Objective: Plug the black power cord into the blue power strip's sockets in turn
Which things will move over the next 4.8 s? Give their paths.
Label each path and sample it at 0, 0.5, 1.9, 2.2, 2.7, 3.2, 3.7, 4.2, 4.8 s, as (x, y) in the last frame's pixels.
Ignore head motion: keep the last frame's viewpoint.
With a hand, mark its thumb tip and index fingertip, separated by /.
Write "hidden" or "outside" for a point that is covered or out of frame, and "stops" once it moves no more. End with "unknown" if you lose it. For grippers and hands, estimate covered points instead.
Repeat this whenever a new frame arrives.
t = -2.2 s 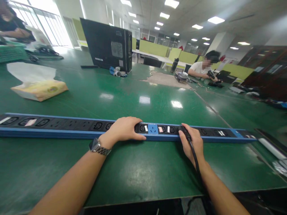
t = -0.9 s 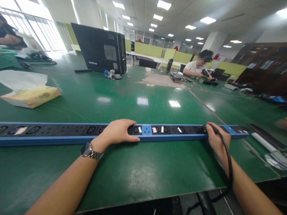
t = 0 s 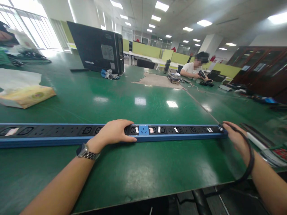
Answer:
right hand: (224, 124)/(223, 123) (222, 125)/(221, 123) (227, 129)/(226, 126) (225, 128)/(223, 125) (224, 129)/(223, 125) (223, 131)/(225, 125) (217, 126)/(217, 122) (223, 125)/(220, 126) (224, 125)/(222, 129)

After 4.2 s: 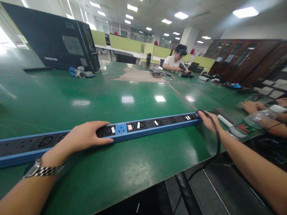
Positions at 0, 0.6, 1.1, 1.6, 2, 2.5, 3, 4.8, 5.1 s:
black power cord with plug: (200, 113) (200, 115) (200, 113) (200, 114) (201, 114) (201, 115) (200, 115) (187, 119) (184, 120)
right hand: (199, 112)/(197, 114) (199, 113)/(198, 116) (199, 111)/(198, 114) (198, 114)/(196, 113) (200, 115)/(198, 112) (199, 114)/(198, 113) (197, 115)/(195, 113) (180, 117)/(183, 118) (178, 120)/(181, 117)

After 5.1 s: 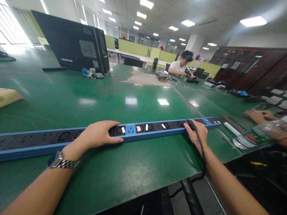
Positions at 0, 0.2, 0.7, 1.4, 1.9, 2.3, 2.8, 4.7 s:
black power cord with plug: (190, 124) (191, 124) (191, 124) (166, 125) (162, 125) (161, 126) (151, 125) (37, 94)
left hand: (123, 138)/(120, 124) (123, 138)/(120, 124) (123, 139)/(120, 124) (123, 140)/(120, 124) (123, 140)/(120, 124) (123, 140)/(121, 124) (123, 140)/(121, 125) (59, 98)/(49, 85)
right hand: (185, 124)/(187, 121) (185, 125)/(188, 121) (191, 120)/(191, 120) (159, 123)/(163, 125) (157, 123)/(163, 126) (155, 127)/(162, 128) (144, 121)/(149, 131) (144, 119)/(148, 122)

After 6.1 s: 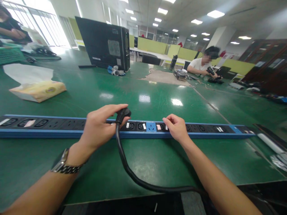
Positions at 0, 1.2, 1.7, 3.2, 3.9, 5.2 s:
black power cord with plug: (123, 115) (152, 126) (185, 114) (181, 127) (181, 127) (214, 128)
left hand: (129, 120)/(129, 109) (150, 133)/(150, 121) (155, 136)/(151, 123) stops
right hand: (164, 120)/(167, 125) (148, 131)/(152, 142) (190, 116)/(187, 124) (198, 92)/(199, 94) (177, 116)/(181, 121) (209, 125)/(210, 126)

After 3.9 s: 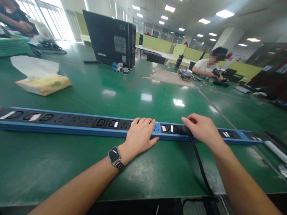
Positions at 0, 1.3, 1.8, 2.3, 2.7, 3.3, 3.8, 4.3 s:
black power cord with plug: (187, 130) (220, 132) (220, 133) (220, 133) (220, 132) (245, 132) (242, 133) (241, 133)
right hand: (184, 117)/(187, 123) (215, 128)/(216, 130) (230, 112)/(230, 116) (217, 113)/(214, 117) (219, 131)/(217, 130) (241, 126)/(247, 134) (237, 129)/(244, 134) (237, 128)/(243, 134)

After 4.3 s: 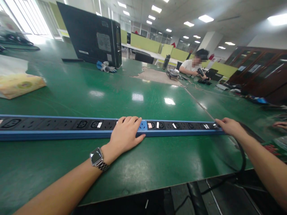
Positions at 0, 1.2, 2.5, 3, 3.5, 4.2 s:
right hand: (216, 120)/(221, 126) (213, 110)/(214, 115) (216, 121)/(221, 126) (236, 100)/(229, 105) unknown

